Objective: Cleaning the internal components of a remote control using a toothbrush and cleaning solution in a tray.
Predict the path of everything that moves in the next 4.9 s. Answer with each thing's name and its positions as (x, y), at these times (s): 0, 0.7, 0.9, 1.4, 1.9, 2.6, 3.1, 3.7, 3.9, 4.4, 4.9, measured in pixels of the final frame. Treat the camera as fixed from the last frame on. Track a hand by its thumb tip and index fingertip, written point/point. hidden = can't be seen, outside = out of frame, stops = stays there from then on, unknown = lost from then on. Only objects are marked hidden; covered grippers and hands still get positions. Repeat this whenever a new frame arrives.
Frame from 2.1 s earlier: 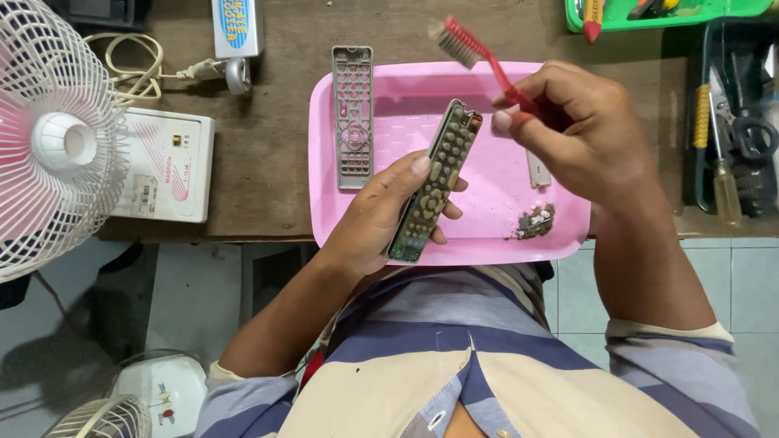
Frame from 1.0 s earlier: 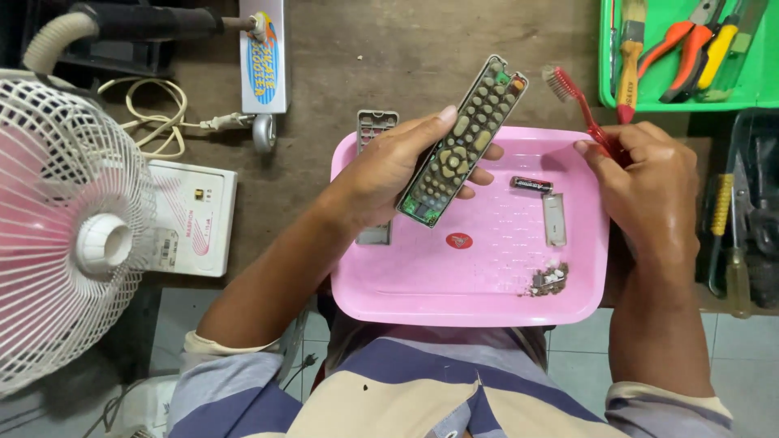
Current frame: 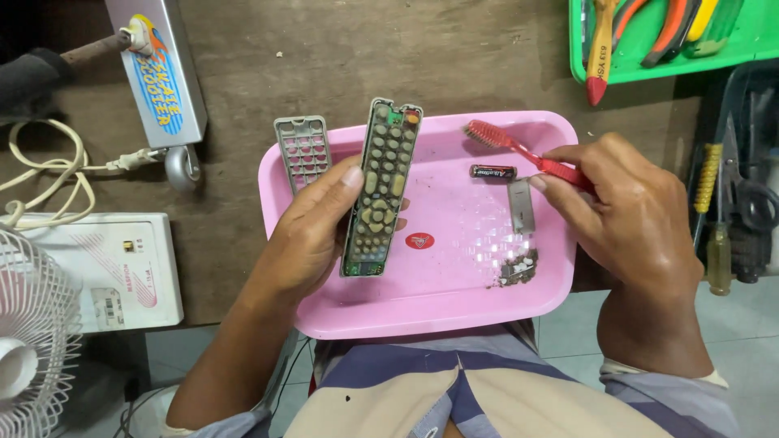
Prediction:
opened remote control body with rubber keypad: (381, 187) (387, 204) (390, 212) (408, 231) (410, 240) (429, 295) (443, 285) (453, 283) (449, 283) (443, 291) (451, 296)
red toothbrush: (554, 168) (576, 205) (592, 183) (502, 198) (484, 208) (564, 282) (550, 283) (561, 269) (554, 277) (553, 276) (559, 285)
left hand: (357, 172)/(393, 162) (406, 225)/(397, 162) (418, 240)/(399, 161) (428, 264)/(427, 179) (429, 268)/(437, 194) (432, 278)/(464, 233) (459, 270)/(486, 222) (466, 269)/(492, 217) (464, 267)/(490, 214) (458, 267)/(487, 229) (468, 272)/(496, 228)
right hand: (539, 179)/(553, 159) (580, 216)/(587, 191) (586, 191)/(602, 179) (492, 212)/(489, 204) (485, 212)/(465, 191) (564, 292)/(569, 267) (552, 289)/(548, 277) (565, 278)/(561, 264) (556, 285)/(554, 275) (557, 284)/(553, 270) (564, 290)/(558, 281)

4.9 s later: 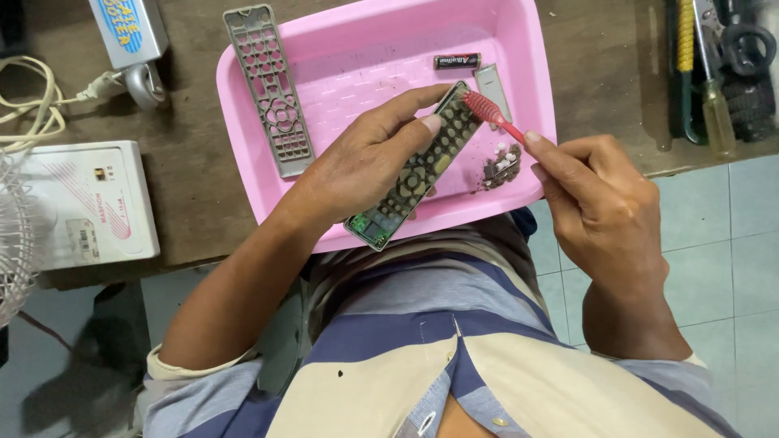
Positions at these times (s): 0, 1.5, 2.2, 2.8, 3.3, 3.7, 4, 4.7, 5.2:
opened remote control body with rubber keypad: (417, 167) (413, 162) (402, 173) (407, 183) (412, 184) (412, 184) (415, 183) (426, 179) (419, 180)
red toothbrush: (536, 150) (547, 162) (566, 168) (544, 170) (547, 169) (523, 177) (550, 168) (551, 175) (528, 167)
left hand: (425, 121)/(455, 87) (421, 116)/(443, 81) (431, 175)/(427, 100) (433, 181)/(441, 111) (435, 185)/(437, 110) (435, 187)/(435, 111) (437, 189)/(437, 109) (443, 186)/(446, 103) (441, 182)/(438, 104)
right hand: (544, 160)/(531, 137) (560, 179)/(544, 152) (571, 182)/(564, 155) (556, 184)/(538, 157) (560, 180)/(542, 157) (531, 188)/(518, 166) (554, 182)/(544, 156) (555, 190)/(546, 159) (537, 184)/(523, 158)

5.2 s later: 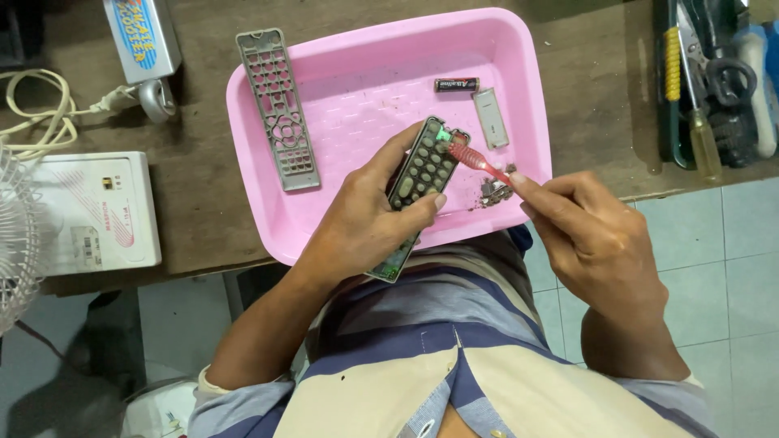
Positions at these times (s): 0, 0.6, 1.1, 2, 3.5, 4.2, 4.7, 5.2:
red toothbrush: (521, 186) (531, 191) (556, 191) (562, 178) (562, 191) (565, 191) (569, 197) (573, 179)
left hand: (437, 199)/(436, 124) (440, 199)/(434, 129) (445, 198)/(441, 130) (442, 205)/(447, 150) (445, 194)/(449, 140) stops
right hand: (530, 202)/(517, 178) (542, 204)/(524, 177) (560, 204)/(552, 176) (563, 179)/(558, 166) (570, 200)/(560, 181) (571, 197)/(563, 180) (578, 207)/(567, 184) (578, 183)/(572, 164)

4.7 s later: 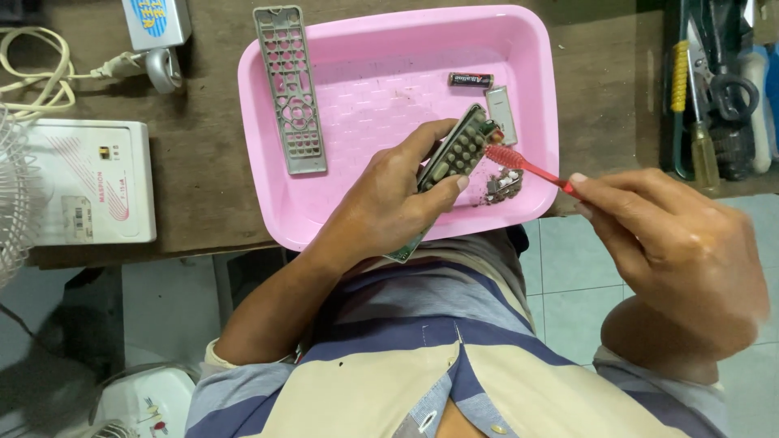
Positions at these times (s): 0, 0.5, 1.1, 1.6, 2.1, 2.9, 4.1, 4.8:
red toothbrush: (581, 193) (586, 176) (557, 182) (557, 183) (557, 193) (563, 197) (569, 192) (574, 199)
right hand: (588, 204)/(580, 180) (591, 180)/(587, 161) (566, 185)/(558, 169) (564, 188)/(553, 172) (564, 203)/(556, 187) (571, 205)/(561, 189) (572, 205)/(572, 184) (578, 211)/(577, 190)

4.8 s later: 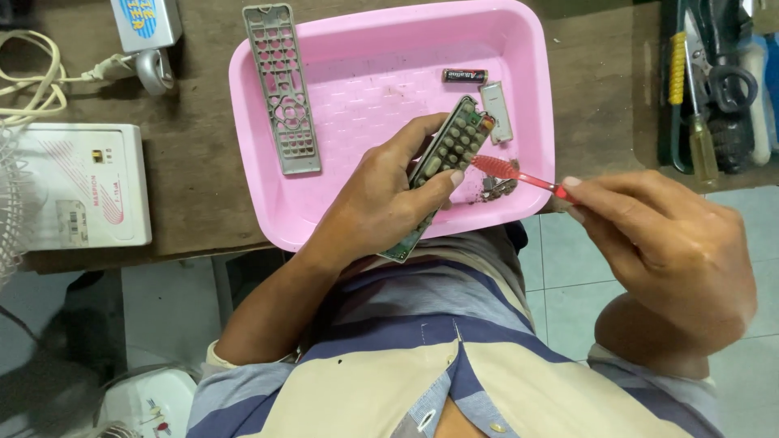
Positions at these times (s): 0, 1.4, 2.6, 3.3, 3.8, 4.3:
opened remote control body with rubber keypad: (436, 176) (433, 176) (434, 179) (412, 164) (418, 171) (419, 177)
red toothbrush: (568, 195) (562, 188) (596, 178) (541, 187) (546, 174) (524, 224)
left hand: (457, 175)/(461, 124) (454, 170)/(465, 124) (453, 177)/(462, 128) (383, 113)/(440, 124) (385, 117)/(450, 121) (383, 117)/(456, 124)
right hand: (573, 207)/(572, 185) (568, 201)/(560, 177) (609, 193)/(602, 166) (546, 208)/(543, 163) (549, 209)/(539, 199) (537, 245)/(518, 225)

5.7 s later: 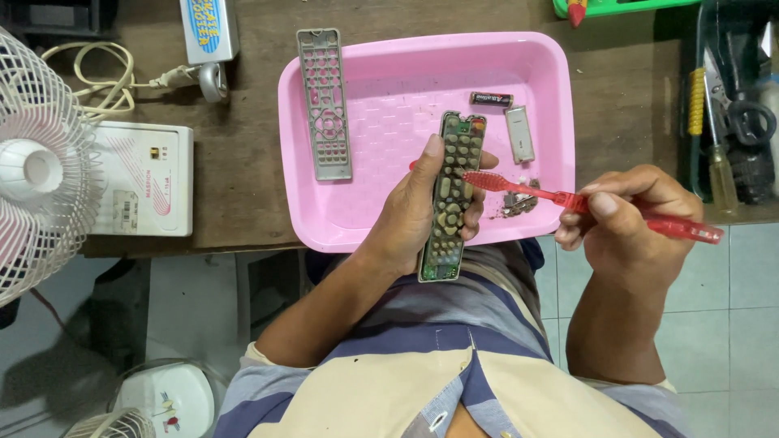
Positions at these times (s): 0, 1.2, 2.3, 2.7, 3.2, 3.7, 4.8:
opened remote control body with rubber keypad: (452, 197) (461, 191) (446, 161) (470, 161) (494, 162) (470, 172) (422, 183)
red toothbrush: (584, 204) (605, 197) (580, 172) (609, 182) (655, 166) (629, 195) (587, 160)
left hand: (435, 138)/(496, 164) (448, 132)/(507, 160) (436, 96)/(496, 140) (461, 96)/(517, 138) (484, 101)/(539, 139) (462, 122)/(509, 177) (401, 130)/(451, 135)
right hand: (596, 198)/(590, 192) (618, 189)/(610, 185) (593, 165)/(587, 164) (623, 180)/(618, 173) (671, 160)/(664, 156) (647, 193)/(643, 181) (548, 165)/(542, 175)

